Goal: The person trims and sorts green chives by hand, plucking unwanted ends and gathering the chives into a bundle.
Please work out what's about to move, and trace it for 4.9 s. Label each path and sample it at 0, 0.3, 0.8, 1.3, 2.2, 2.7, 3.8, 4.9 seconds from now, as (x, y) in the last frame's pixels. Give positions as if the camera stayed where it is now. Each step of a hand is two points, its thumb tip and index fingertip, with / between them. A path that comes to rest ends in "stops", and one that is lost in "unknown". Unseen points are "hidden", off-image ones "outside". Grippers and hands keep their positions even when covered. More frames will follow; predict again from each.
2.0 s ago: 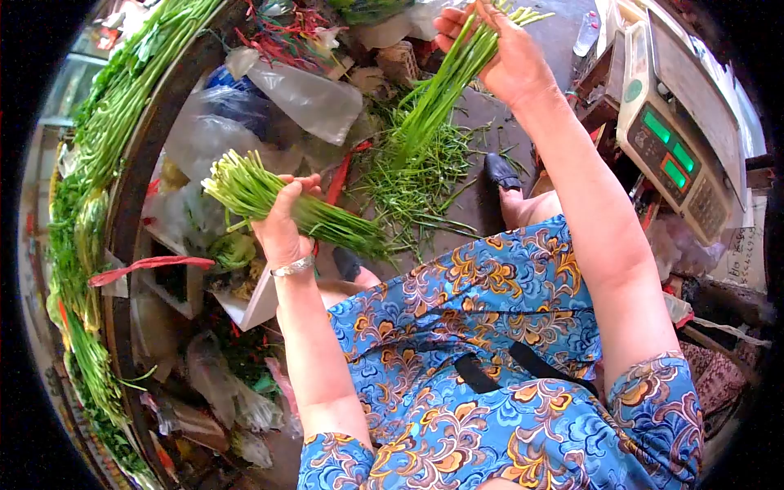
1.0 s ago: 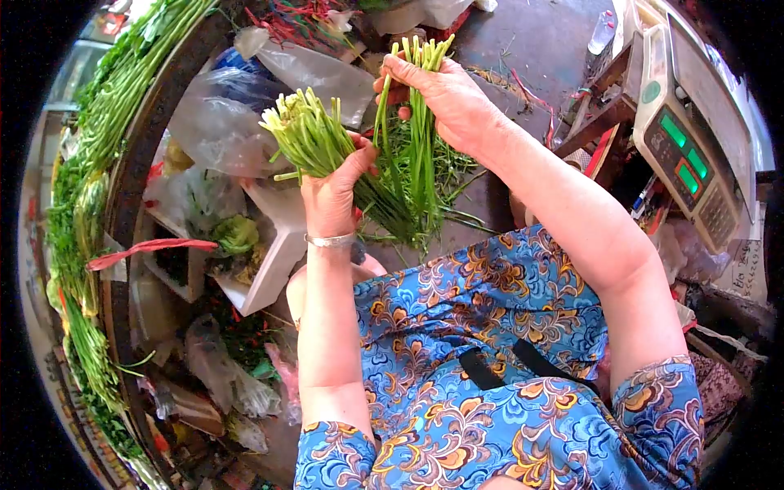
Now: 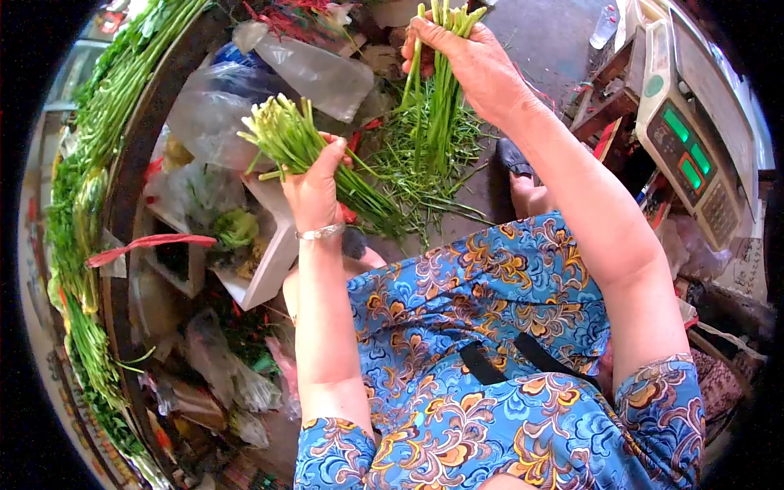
thick bunch of green chives: (318, 165) (322, 163) (345, 161) (335, 166) (347, 200) (301, 214) (338, 174) (325, 191)
slim bunch of green chives: (441, 83) (446, 70) (400, 122) (417, 130) (466, 122) (488, 143) (418, 141) (360, 62)
left hand: (340, 142)/(327, 131) (342, 147)/(331, 129) (375, 159)/(367, 119) (362, 151)/(356, 138) (377, 209)/(369, 200) (308, 197)/(301, 192) (370, 172)/(361, 155) (299, 156)/(312, 164)
right hand: (416, 20)/(408, 35) (391, 57)/(393, 55) (348, 130)/(352, 127) (363, 121)/(366, 120) (461, 65)/(450, 80) (468, 109)/(467, 117) (375, 126)/(372, 123) (331, 73)/(339, 74)

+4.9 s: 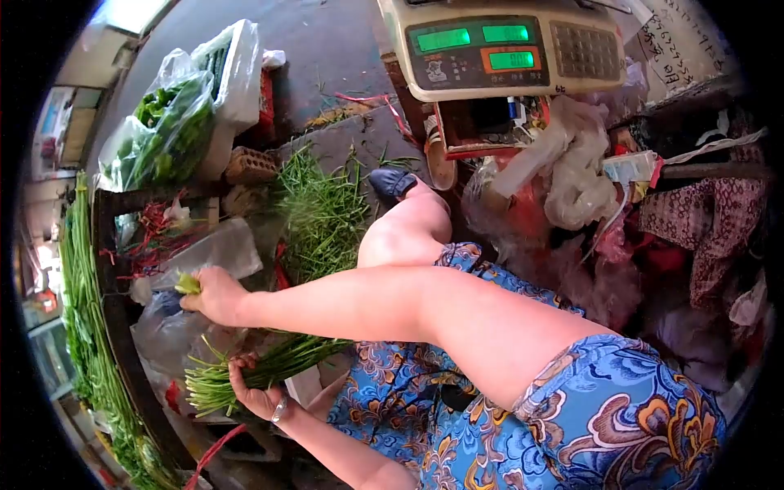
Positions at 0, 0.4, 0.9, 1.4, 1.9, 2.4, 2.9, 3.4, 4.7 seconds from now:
thick bunch of green chives: (260, 370) (258, 369) (246, 382) (236, 379) (238, 376) (265, 367) (261, 371) (243, 380) (231, 376)
slim bunch of green chives: (196, 287) (204, 330) (207, 242) (238, 333) (215, 299) (212, 338) (208, 338) (226, 297) (240, 310)
left hand: (227, 364)/(238, 363) (230, 364)/(238, 356) (237, 371)/(237, 360) (240, 365)/(229, 356) (240, 360)/(234, 354) (246, 363)/(244, 345) (236, 364)/(235, 351) (238, 370)/(233, 360) (237, 359)/(226, 356)
right hand: (189, 315)/(195, 305) (207, 352)/(213, 348) (173, 191)/(168, 202) (202, 348)/(207, 340) (169, 280)/(173, 290) (217, 361)/(218, 355) (213, 349)/(215, 346) (182, 303)/(187, 299) (226, 337)/(225, 330)

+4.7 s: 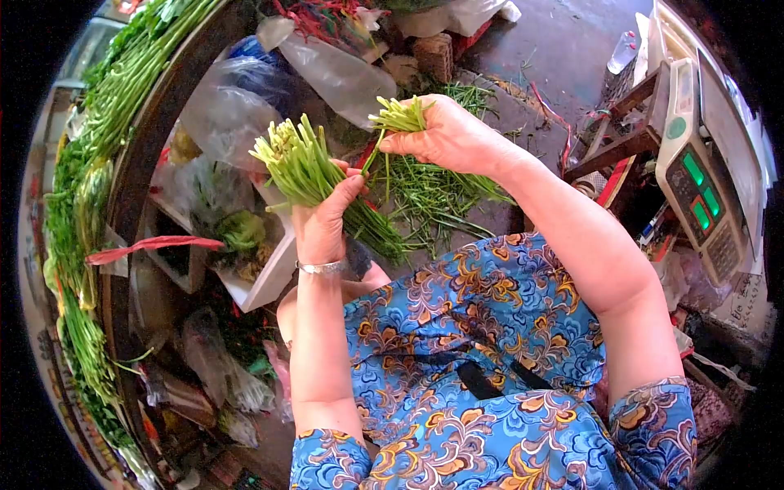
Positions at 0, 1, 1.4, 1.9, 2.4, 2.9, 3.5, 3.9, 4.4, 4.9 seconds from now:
thick bunch of green chives: (325, 186) (339, 188) (334, 184) (321, 196) (357, 192) (345, 186) (328, 194) (330, 193) (345, 196) (328, 195)
slim bunch of green chives: (435, 145) (431, 151) (432, 138) (515, 60) (429, 164) (438, 146) (463, 111) (458, 138) (449, 123) (518, 74)
left hand: (359, 178)/(343, 164) (372, 175)/(363, 163) (371, 176)/(362, 164) (350, 183)/(343, 162) (389, 195)/(387, 161) (385, 185)/(371, 155) (364, 183)/(348, 163) (361, 178)/(343, 159) (384, 195)/(368, 171) (353, 185)/(340, 161)
right hand: (384, 148)/(384, 142) (371, 128)/(372, 134) (383, 102)/(384, 110) outside/(499, 7) (371, 177)/(368, 167) (381, 127)/(387, 127) (443, 45)/(428, 51) (415, 95)/(413, 101) (438, 52)/(418, 60) (522, 9)/(514, 17)

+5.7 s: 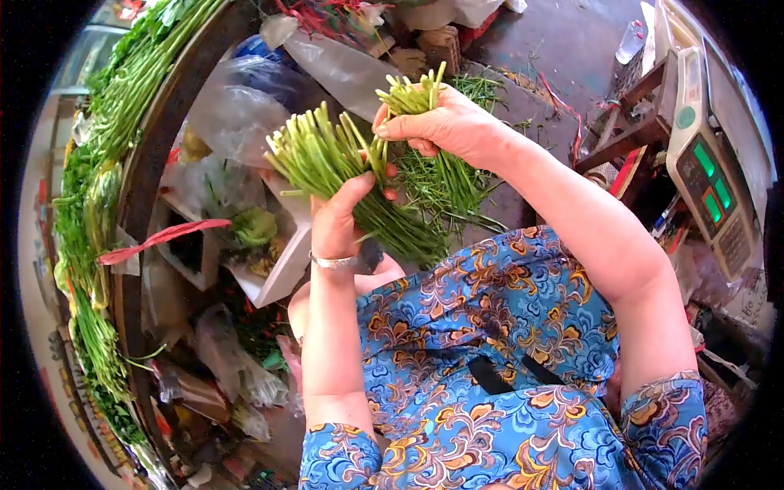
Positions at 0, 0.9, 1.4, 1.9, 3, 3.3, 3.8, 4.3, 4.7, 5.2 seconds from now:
thick bunch of green chives: (349, 186) (348, 180) (302, 202) (359, 168) (364, 169) (350, 176) (299, 207) (330, 177) (369, 159) (359, 167)
slim bunch of green chives: (441, 147) (459, 125) (492, 109) (438, 148) (444, 155) (459, 118) (515, 90) (495, 94) (470, 115) (469, 116)
left hand: (370, 175)/(369, 150) (377, 176)/(365, 158) (311, 176)/(283, 165) (393, 157)/(373, 137) (396, 163)/(382, 144) (377, 168)/(365, 153) (304, 181)/(289, 173) (361, 162)/(344, 150) (406, 160)/(394, 146) (388, 157)/(375, 145)
right hand: (381, 129)/(381, 128) (415, 67)/(419, 74) (470, 27)/(474, 40) (383, 123)/(388, 119) (380, 127)/(387, 130) (414, 72)/(418, 81) (517, 10)/(509, 16) (482, 20)/(479, 29) (438, 50)/(440, 61) (436, 55)/(439, 66)

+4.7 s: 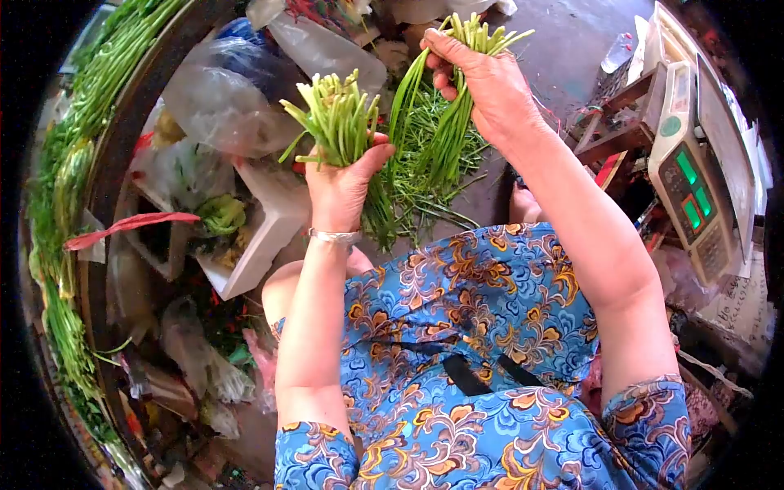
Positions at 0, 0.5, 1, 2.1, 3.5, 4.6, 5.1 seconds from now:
thick bunch of green chives: (348, 145) (336, 152) (293, 167) (354, 151) (336, 163) (339, 158) (297, 181)
slim bunch of green chives: (458, 104) (456, 105) (477, 97) (467, 104) (441, 128) (429, 135) (488, 81)
left hand: (386, 148)/(374, 133) (368, 144)/(355, 131) (324, 152)/(306, 143) (383, 156)/(370, 138) (358, 154)/(356, 143) (372, 144)/(368, 132) (307, 153)/(299, 142)
right hand: (432, 36)/(432, 48) (429, 42)/(431, 53) (467, 19)/(460, 26) (455, 27)/(453, 35) (412, 65)/(410, 79) (373, 111)/(372, 113) (512, 4)/(499, 10)

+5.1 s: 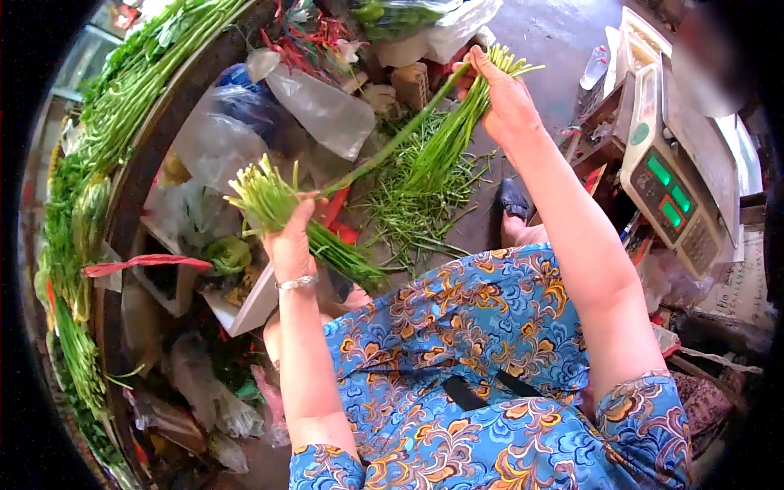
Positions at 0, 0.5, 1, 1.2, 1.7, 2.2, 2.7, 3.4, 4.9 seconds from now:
thick bunch of green chives: (300, 223) (328, 203) (296, 216) (280, 234) (343, 197) (323, 210) (333, 203) (329, 206) (278, 226)
slim bunch of green chives: (459, 122) (401, 176) (448, 123) (474, 105) (402, 174) (429, 143) (389, 154) (422, 103) (466, 111)
left hand: (308, 198)/(301, 189) (355, 195)/(350, 185) (309, 197)/(298, 188) (277, 203)/(268, 198) (370, 200)/(366, 179) (347, 201)/(338, 186) (358, 197)/(350, 183) (352, 198)/(347, 188) (288, 205)/(272, 191)
right hand: (474, 48)/(463, 56) (352, 168)/(347, 161) (459, 52)/(453, 60) (502, 41)/(491, 45) (343, 181)/(340, 168) (390, 99)/(401, 106) (360, 165)/(360, 151) (397, 103)/(403, 95) (473, 46)/(460, 51)

